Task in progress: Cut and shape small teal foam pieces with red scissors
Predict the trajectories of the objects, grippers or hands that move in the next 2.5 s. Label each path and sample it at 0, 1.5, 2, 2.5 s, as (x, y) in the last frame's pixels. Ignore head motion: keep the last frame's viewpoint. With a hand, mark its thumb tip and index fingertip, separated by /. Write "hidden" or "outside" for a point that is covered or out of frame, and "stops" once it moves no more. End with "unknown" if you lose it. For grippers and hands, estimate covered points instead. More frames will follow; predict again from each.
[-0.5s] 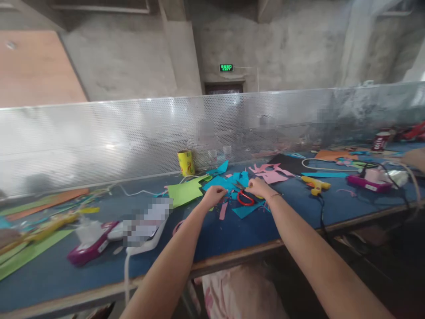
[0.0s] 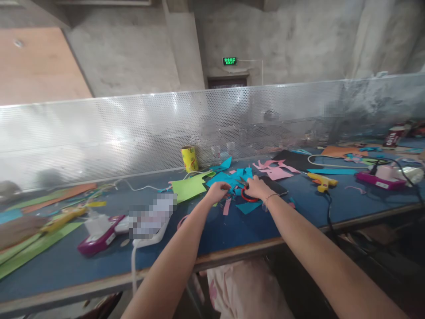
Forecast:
red-handled scissors: (247, 195) (254, 170) (253, 176) (247, 178)
left hand: (227, 193)/(231, 190) (232, 197)/(235, 193) (231, 196)/(237, 193) (241, 186)/(240, 191)
right hand: (245, 190)/(249, 186) (255, 176)/(255, 164) (253, 177)/(252, 168) (247, 180)/(247, 173)

